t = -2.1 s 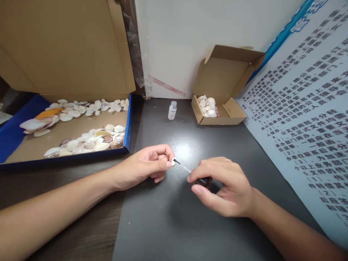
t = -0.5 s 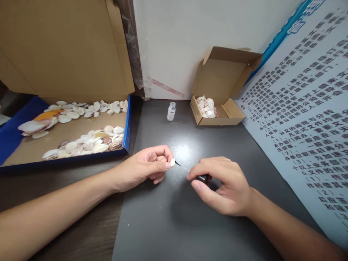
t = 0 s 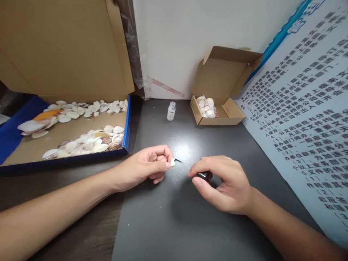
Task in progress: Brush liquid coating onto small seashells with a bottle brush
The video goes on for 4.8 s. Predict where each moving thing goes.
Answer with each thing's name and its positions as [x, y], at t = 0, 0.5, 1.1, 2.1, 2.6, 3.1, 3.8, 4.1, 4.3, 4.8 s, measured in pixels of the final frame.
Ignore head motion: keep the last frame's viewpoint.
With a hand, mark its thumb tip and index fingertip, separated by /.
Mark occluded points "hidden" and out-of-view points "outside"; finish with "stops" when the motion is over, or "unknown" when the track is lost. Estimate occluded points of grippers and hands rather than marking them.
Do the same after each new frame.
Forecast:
right hand: [194, 175]/[193, 182] [194, 175]/[193, 182] [194, 174]/[193, 182] [193, 174]/[193, 180] [192, 177]/[192, 183] [192, 177]/[192, 183] [196, 184]/[193, 190] [197, 177]/[192, 184] [198, 173]/[192, 180] [197, 168]/[195, 177]

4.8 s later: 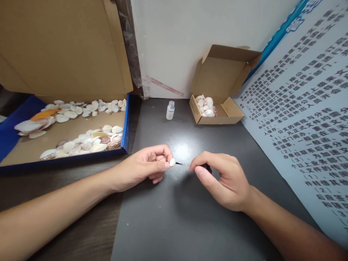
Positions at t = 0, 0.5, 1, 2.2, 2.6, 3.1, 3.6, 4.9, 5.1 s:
small white seashell: [172, 162] [172, 162] [172, 162] [172, 162] [171, 159] [170, 157] [169, 155] [170, 159] [170, 159]
left hand: [176, 162]/[169, 165] [177, 163]/[170, 166] [177, 162]/[170, 166] [175, 162]/[169, 166] [173, 161]/[170, 166] [171, 159]/[168, 159] [170, 158]/[169, 158] [170, 160]/[168, 162] [170, 162]/[169, 163]
right hand: [197, 167]/[194, 176] [196, 170]/[195, 179] [195, 171]/[193, 179] [197, 170]/[191, 177] [196, 172]/[191, 177] [195, 174]/[189, 177] [194, 171]/[188, 174] [199, 170]/[195, 177] [194, 171]/[194, 178]

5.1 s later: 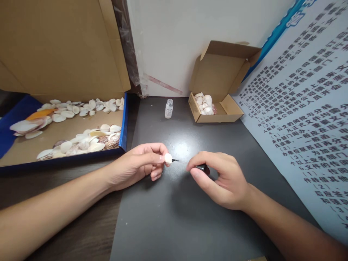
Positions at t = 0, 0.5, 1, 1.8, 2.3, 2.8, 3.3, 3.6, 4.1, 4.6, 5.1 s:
black-capped bottle brush: [198, 167] [198, 167] [197, 172] [195, 174] [196, 173] [194, 170] [195, 172] stops
right hand: [192, 169]/[192, 177] [191, 170]/[189, 176] [192, 177]/[189, 179] [189, 181]/[188, 184] [188, 177]/[190, 183] [187, 175]/[185, 175] [186, 178]/[190, 185] [186, 180]/[189, 187] stops

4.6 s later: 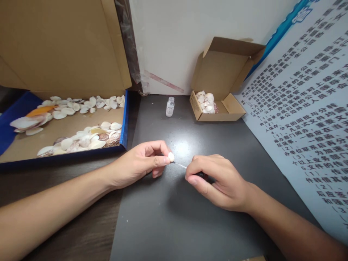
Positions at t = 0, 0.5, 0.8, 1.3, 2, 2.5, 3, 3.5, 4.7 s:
black-capped bottle brush: [196, 173] [197, 172] [199, 172] [199, 169] stops
right hand: [189, 178]/[190, 185] [190, 178]/[193, 185] [191, 177]/[194, 184] [193, 172]/[194, 182] [190, 172]/[191, 181] [191, 171]/[192, 181] [194, 171]/[193, 182] [192, 168]/[191, 178] [196, 168]/[192, 180]

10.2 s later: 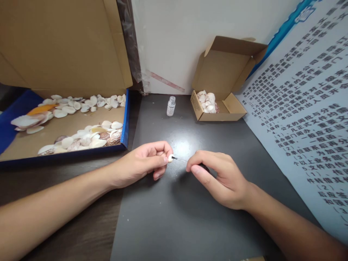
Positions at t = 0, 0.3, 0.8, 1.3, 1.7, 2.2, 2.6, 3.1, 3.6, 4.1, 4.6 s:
small white seashell: [170, 158] [170, 157] [169, 157] [168, 155] [167, 151] [167, 149] [168, 151] [169, 150] [168, 153] stops
black-capped bottle brush: [197, 165] [199, 169] [197, 171] [197, 169] [194, 172] [194, 172] [195, 166] [196, 171] [196, 169] [198, 170] [197, 165]
left hand: [175, 159]/[168, 162] [174, 158]/[168, 161] [174, 160]/[168, 162] [173, 158]/[167, 159] [169, 153]/[166, 156] [170, 152]/[165, 154] [171, 153]/[167, 156] [170, 152]/[168, 154] [169, 153]/[166, 156] stops
right hand: [194, 168]/[192, 178] [196, 171]/[194, 181] [193, 175]/[192, 183] [190, 174]/[191, 182] [187, 179]/[186, 182] [187, 178]/[185, 182] [188, 172]/[187, 178] [191, 176]/[189, 183] [189, 174]/[189, 179] [196, 178]/[191, 181] [200, 172]/[190, 173]

